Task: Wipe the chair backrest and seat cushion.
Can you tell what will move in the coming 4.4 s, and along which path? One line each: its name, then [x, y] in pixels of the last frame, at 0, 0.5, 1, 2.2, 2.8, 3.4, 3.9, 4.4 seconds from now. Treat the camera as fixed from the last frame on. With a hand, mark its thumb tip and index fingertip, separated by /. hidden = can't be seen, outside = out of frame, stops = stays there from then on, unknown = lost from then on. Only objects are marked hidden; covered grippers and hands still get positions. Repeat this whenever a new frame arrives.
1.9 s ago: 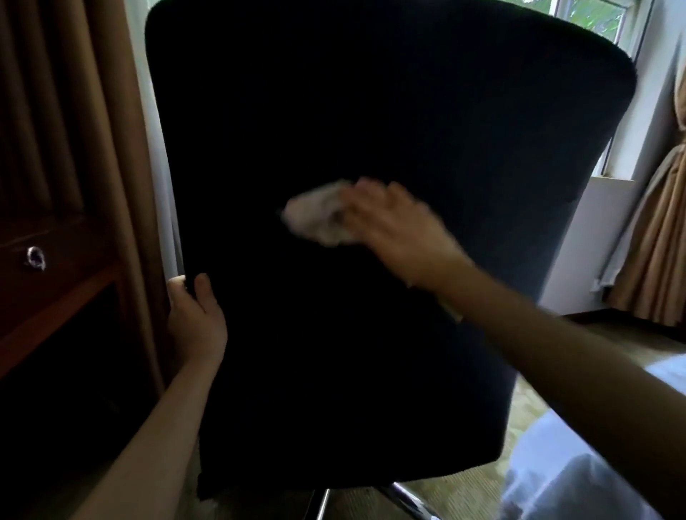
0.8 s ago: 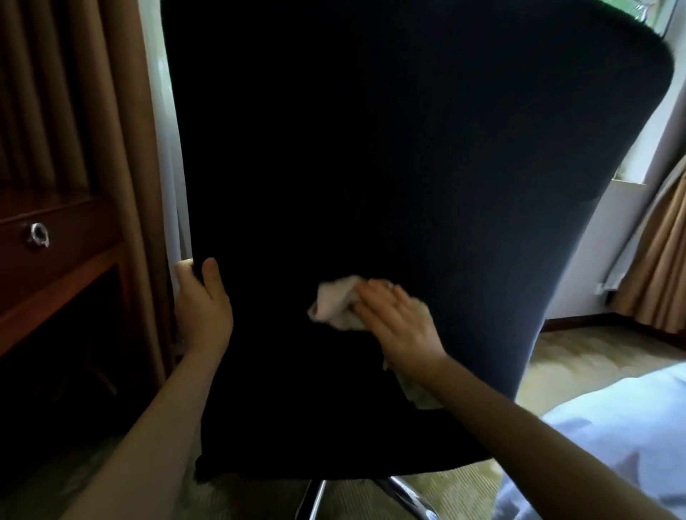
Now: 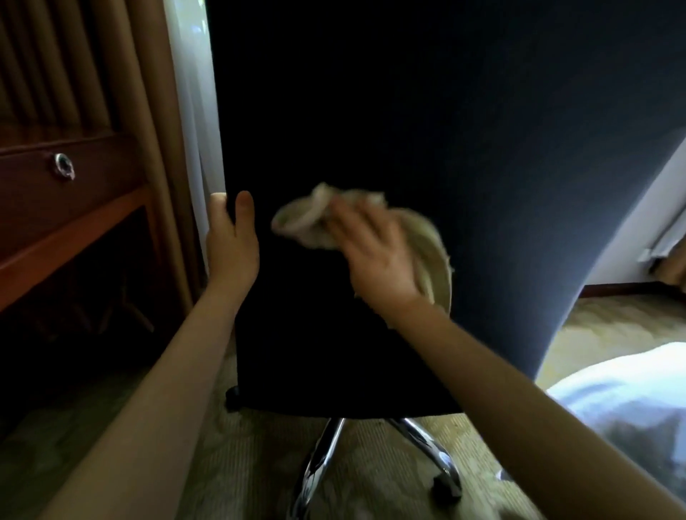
pale green cloth: [364, 231] [325, 405] [513, 270] [559, 256] [525, 293] [528, 80] [556, 251] [461, 391]
black swivel chair: [402, 236] [393, 238] [379, 234] [400, 229] [397, 209] [398, 214] [412, 212] [399, 257]
left hand: [240, 190]/[247, 208] [229, 184]/[238, 197] [203, 179]/[209, 186] [328, 175]/[271, 159] [366, 165]/[318, 126] [380, 127]/[364, 72] [355, 140]/[343, 80] [254, 271]/[264, 286]
right hand: [349, 234]/[333, 209] [300, 414]/[297, 404] [509, 248]/[489, 228] [558, 221]/[566, 189] [586, 251]/[608, 233] [517, 57]/outside [635, 197]/[651, 188] [510, 361]/[526, 361]

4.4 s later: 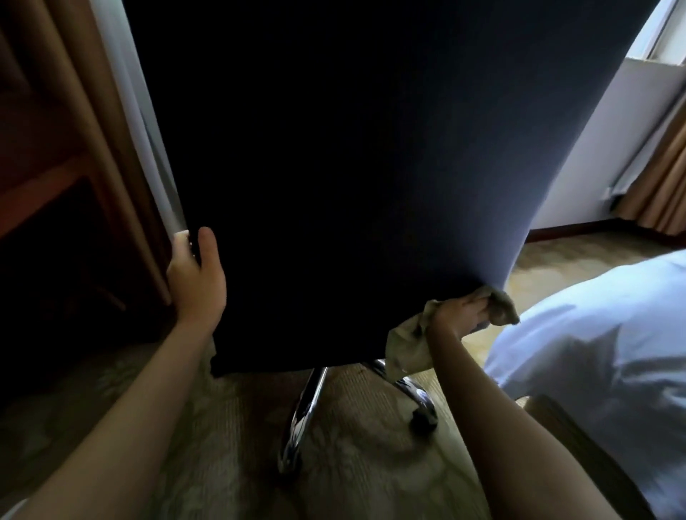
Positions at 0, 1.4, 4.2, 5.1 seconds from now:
pale green cloth: [429, 330] hidden [364, 319] [368, 313]
black swivel chair: [354, 204] [375, 231] [385, 257] [365, 242]
left hand: [203, 229]/[216, 244] [307, 253]/[292, 259] [241, 296]/[234, 279] [312, 286]/[305, 265]

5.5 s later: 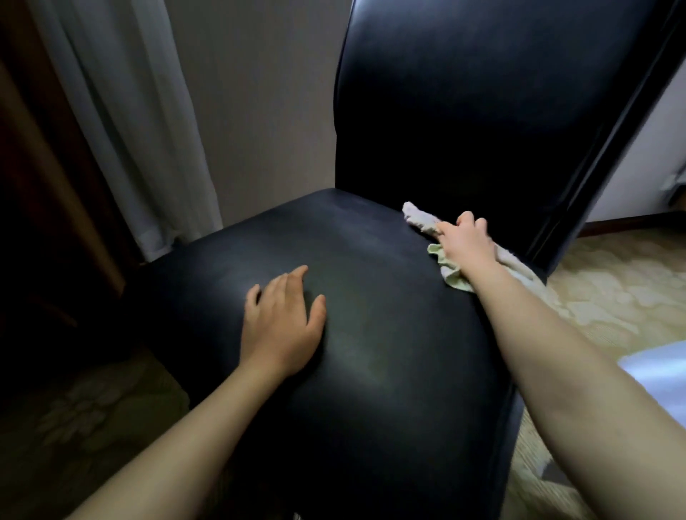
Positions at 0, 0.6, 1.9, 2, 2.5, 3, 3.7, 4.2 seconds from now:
pale green cloth: [461, 261] [451, 279] [415, 238] [384, 259] [386, 347] [473, 354] [509, 311] [386, 376]
black swivel chair: [407, 263] [409, 266] [394, 265] [396, 265] [414, 257] [380, 250] [347, 243] [349, 251]
left hand: [322, 293]/[303, 265] [298, 291]/[287, 270] [290, 273]/[272, 250] [287, 272]/[262, 245] [295, 277]/[268, 257] [416, 313]/[386, 293] [283, 293]/[224, 284] [258, 286]/[219, 277]
right hand: [439, 232]/[439, 232] [428, 259]/[420, 261] [403, 236]/[390, 224] [364, 252]/[353, 240] [320, 333]/[305, 298] [448, 332]/[443, 298] [499, 290]/[501, 276] [333, 356]/[327, 313]

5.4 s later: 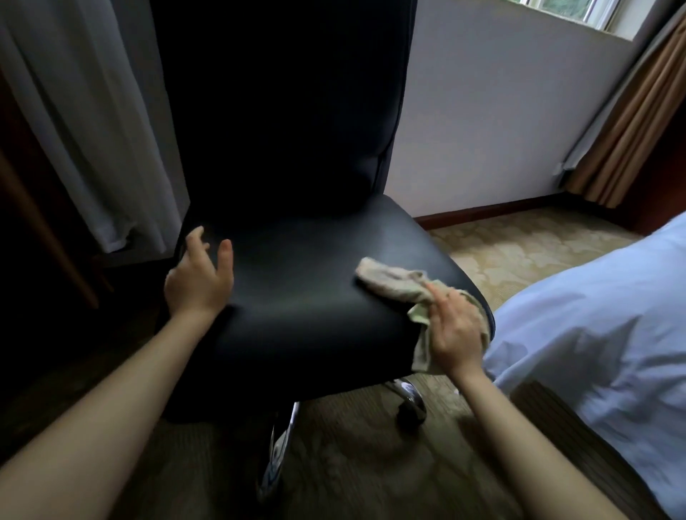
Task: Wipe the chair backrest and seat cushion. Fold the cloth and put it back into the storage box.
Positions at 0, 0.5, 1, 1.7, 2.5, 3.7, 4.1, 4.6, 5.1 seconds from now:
pale green cloth: [423, 306] [402, 303] [338, 305] outside hidden hidden hidden hidden hidden
black swivel chair: [305, 236] [316, 239] [332, 193] outside outside hidden hidden hidden hidden
left hand: [223, 238]/[198, 225] [279, 304]/[259, 287] [237, 280]/[226, 267] outside unknown
right hand: [434, 303]/[430, 282] [400, 277]/[395, 254] [320, 285]/[322, 281] outside unknown

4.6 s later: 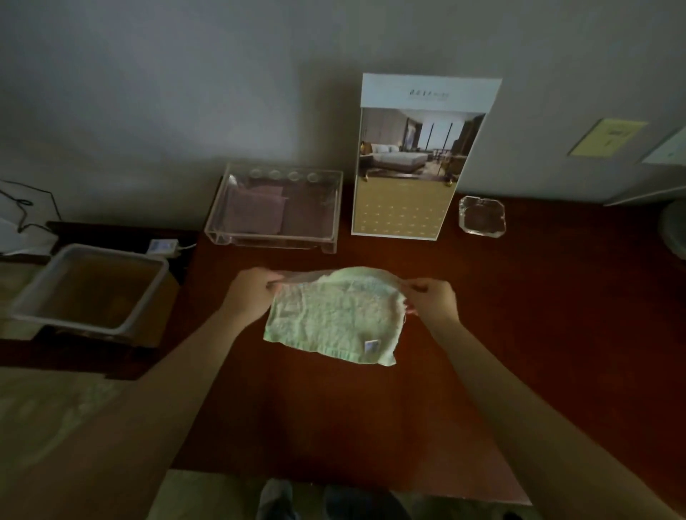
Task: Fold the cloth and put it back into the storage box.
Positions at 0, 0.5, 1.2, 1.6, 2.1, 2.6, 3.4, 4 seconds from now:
pale green cloth: [338, 316] [334, 331] [333, 337] [302, 356] [314, 375] [316, 371] [321, 354] [322, 359]
left hand: [278, 281]/[283, 276] [264, 345]/[272, 340] [280, 315]/[278, 307] [278, 272]/[278, 265] [260, 329]/[248, 313] [280, 311]/[274, 290] [291, 381]/[294, 373] [297, 321]/[294, 302]
right hand: [401, 289]/[399, 285] [388, 365]/[385, 364] [405, 326]/[405, 329] [364, 387]/[363, 392] [326, 325]/[332, 325] [315, 292]/[322, 291] [361, 395]/[344, 383] [344, 323]/[354, 313]

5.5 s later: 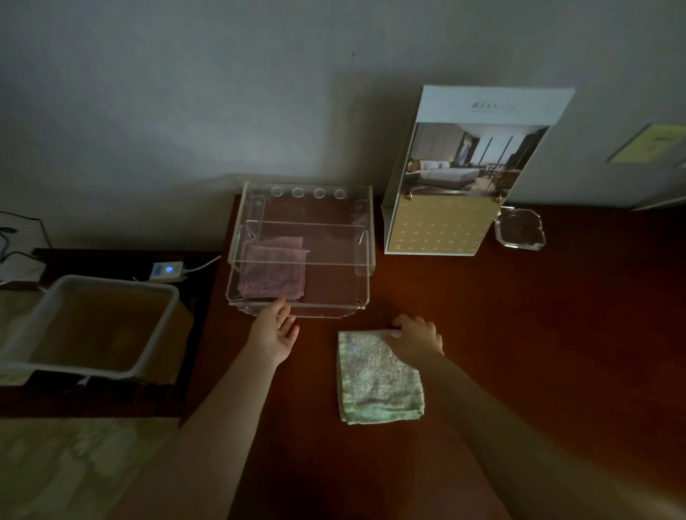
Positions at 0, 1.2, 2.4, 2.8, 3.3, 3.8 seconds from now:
pale green cloth: [378, 377] [337, 355] [315, 291] stops
clear storage box drawer: [300, 271] [297, 309] [298, 304] [301, 286] [301, 238] [302, 228]
left hand: [289, 298]/[294, 302] [313, 324]/[317, 317] [239, 313]/[207, 312] [239, 288]/[242, 303] [227, 257]/[237, 267] [233, 249]/[245, 252]
right hand: [383, 331]/[393, 319] [367, 321]/[369, 302] [365, 319]/[386, 335] [360, 300]/[359, 309] [368, 261]/[359, 264] [369, 254]/[362, 254]

